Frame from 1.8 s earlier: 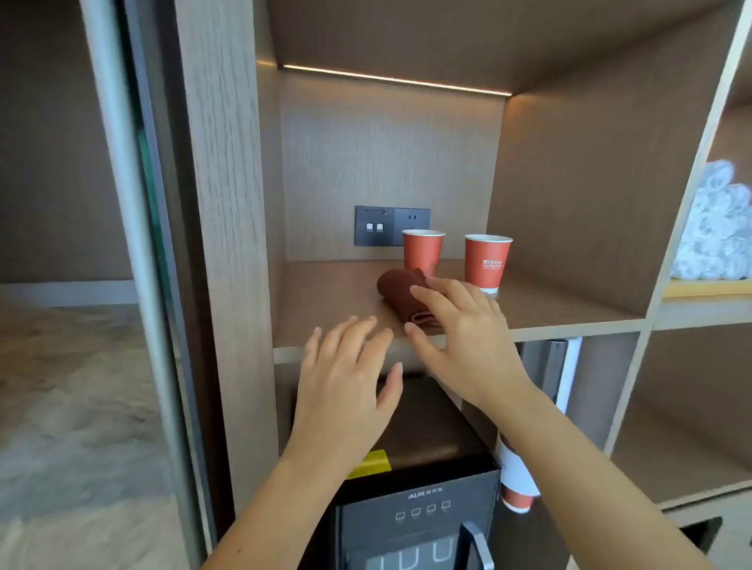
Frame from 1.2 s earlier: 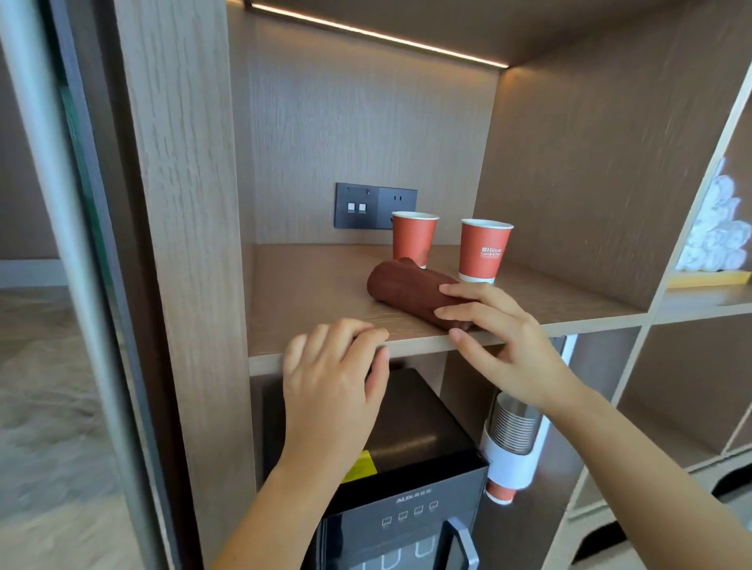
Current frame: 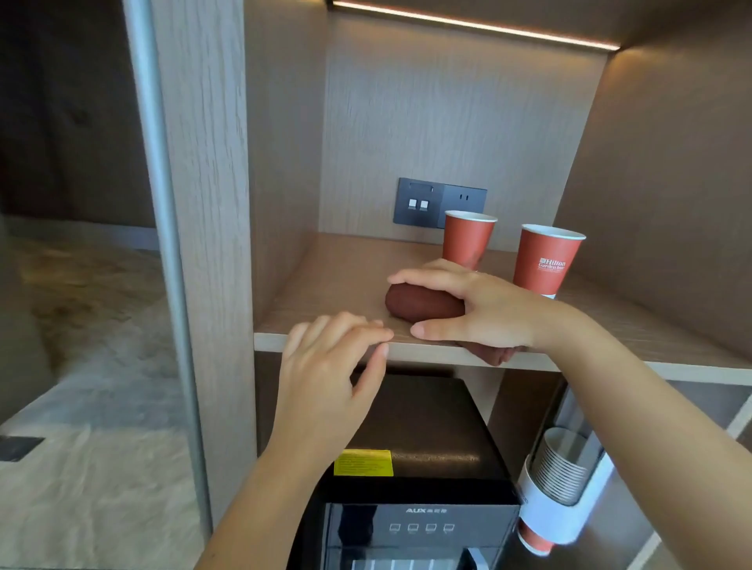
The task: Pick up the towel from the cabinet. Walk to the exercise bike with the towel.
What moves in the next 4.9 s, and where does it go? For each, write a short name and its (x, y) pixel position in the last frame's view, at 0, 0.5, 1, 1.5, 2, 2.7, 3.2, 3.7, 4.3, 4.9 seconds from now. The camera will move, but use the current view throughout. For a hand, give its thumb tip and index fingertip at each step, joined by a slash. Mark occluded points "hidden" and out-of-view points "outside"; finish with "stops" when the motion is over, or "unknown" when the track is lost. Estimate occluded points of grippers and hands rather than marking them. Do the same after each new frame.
rolled brown towel: (439, 310) (438, 337) outside hidden hidden hidden hidden hidden hidden hidden
left hand: (382, 342)/(386, 340) (368, 395)/(374, 366) outside unknown
right hand: (406, 327)/(383, 277) (407, 345)/(371, 293) outside unknown

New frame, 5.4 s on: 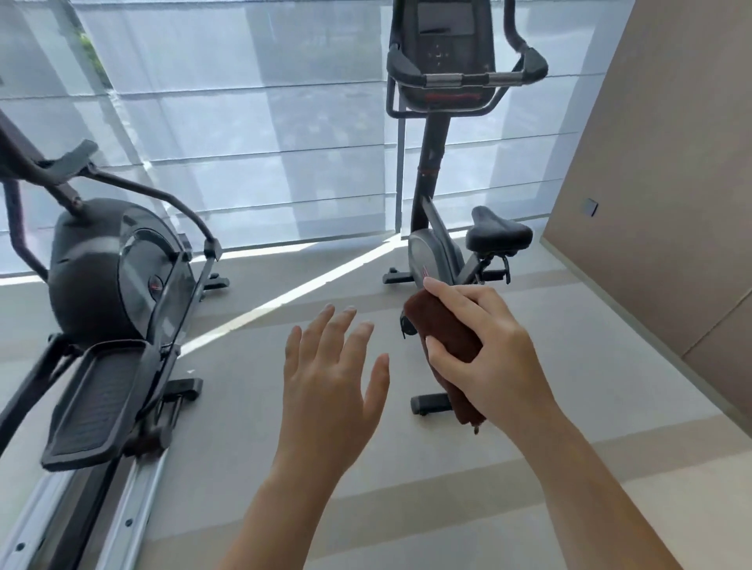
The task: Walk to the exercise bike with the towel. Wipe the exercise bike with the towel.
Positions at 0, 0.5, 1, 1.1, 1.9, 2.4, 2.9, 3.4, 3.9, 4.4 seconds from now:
rolled brown towel: (448, 341) (330, 173) (350, 124) (358, 114) (386, 46) (403, 26) (397, 30) (396, 28) (402, 6) (401, 11)
left hand: (378, 353)/(365, 329) (300, 178)/(301, 176) (323, 129)/(324, 127) (334, 119)/(334, 115) (366, 55)/(368, 47) (385, 46)/(387, 36) (386, 39)/(389, 33) (388, 36)/(391, 29) (392, 36)/(393, 25) (390, 37)/(391, 17)
right hand: (427, 337)/(428, 276) (323, 174)/(320, 140) (345, 126)/(346, 101) (353, 113)/(356, 91) (384, 43)/(387, 22) (402, 18)/outside (391, 25)/(396, 7) (390, 28)/(391, 8) (395, 2)/outside (395, 9)/outside

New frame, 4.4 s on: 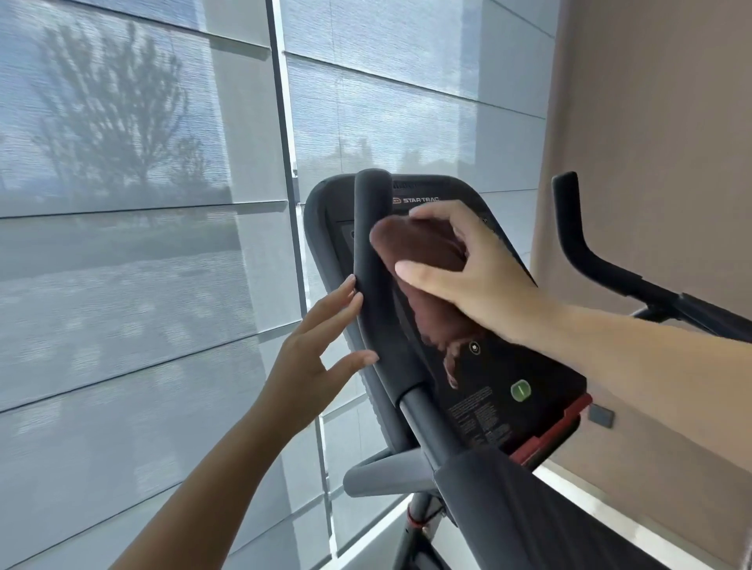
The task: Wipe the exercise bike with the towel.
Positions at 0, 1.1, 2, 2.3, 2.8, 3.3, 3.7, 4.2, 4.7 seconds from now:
rolled brown towel: (424, 275) (391, 311) (357, 306) (348, 220) (326, 251) (343, 328) (342, 248) (335, 213) (360, 295)
left hand: (378, 352)/(361, 283) (379, 351)/(365, 299) (372, 320)/(382, 284) (362, 294)/(376, 267) (352, 292)/(365, 274) (340, 272)/(356, 265) (341, 273)/(352, 275) (356, 287)/(351, 282) (344, 284)/(351, 280)
right hand: (396, 268)/(400, 216) (368, 318)/(347, 266) (352, 315)/(345, 258) (336, 218)/(340, 163) (332, 255)/(329, 199) (354, 333)/(352, 294) (351, 245)/(351, 206) (345, 205)/(339, 162) (371, 305)/(369, 271)

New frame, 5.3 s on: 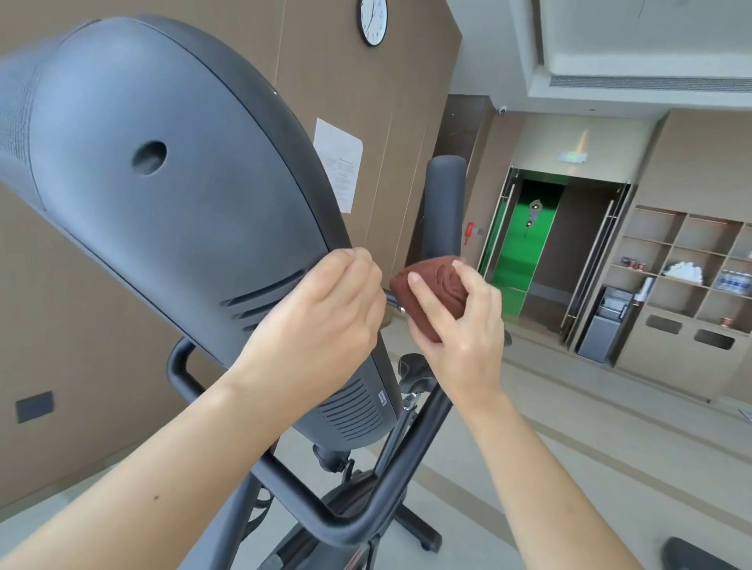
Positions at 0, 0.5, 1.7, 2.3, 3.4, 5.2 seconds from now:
rolled brown towel: (431, 296) (443, 229) (508, 334) (526, 307) (473, 267) (519, 295)
left hand: (353, 305)/(340, 285) (376, 312)/(339, 287) (447, 327)/(424, 282) (465, 309)/(447, 253) (461, 309)/(438, 235) (490, 322)/(447, 295)
right hand: (416, 300)/(415, 268) (421, 229)/(431, 187) (499, 352)/(485, 328) (507, 319)/(498, 290) (465, 278)/(487, 219) (517, 307)/(511, 277)

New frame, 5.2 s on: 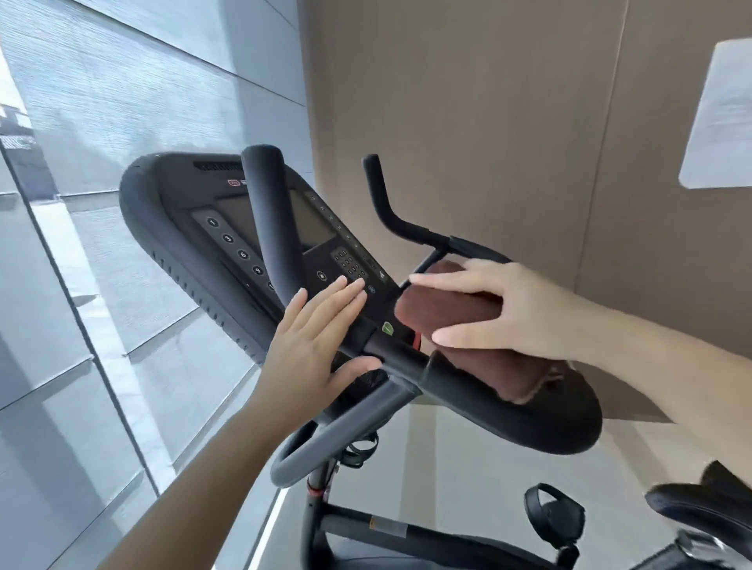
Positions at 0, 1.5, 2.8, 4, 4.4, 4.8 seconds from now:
rolled brown towel: (468, 328) (557, 426) (595, 371) (635, 400) (552, 393) (624, 373)
left hand: (389, 351)/(365, 297) (397, 357)/(366, 316) (487, 403)/(438, 341) (484, 412)/(427, 348) (483, 404)/(424, 350) (512, 410)/(426, 337)
right hand: (430, 345)/(397, 283) (527, 449)/(486, 393) (562, 391)/(542, 354) (593, 410)/(577, 374) (517, 405)/(491, 351) (586, 384)/(564, 335)

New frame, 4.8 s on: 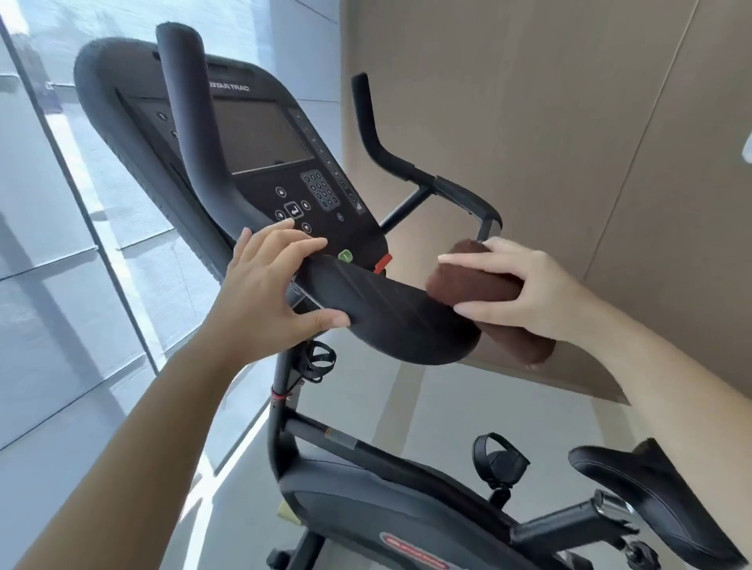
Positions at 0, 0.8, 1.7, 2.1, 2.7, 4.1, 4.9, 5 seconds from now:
rolled brown towel: (485, 296) (407, 269) (444, 299) (496, 255) (483, 265) (480, 286) (498, 294) (493, 307)
left hand: (358, 308)/(322, 243) (405, 314)/(339, 250) (382, 316)/(334, 259) (477, 322)/(429, 274) (473, 305)/(444, 300) (471, 304)/(448, 299) (466, 301)/(449, 301) (465, 300)/(450, 301)
right hand: (453, 304)/(436, 252) (379, 282)/(353, 242) (418, 311)/(399, 261) (474, 252)/(465, 227) (464, 266)/(442, 244) (468, 271)/(459, 244) (482, 291)/(500, 268) (472, 309)/(490, 286)

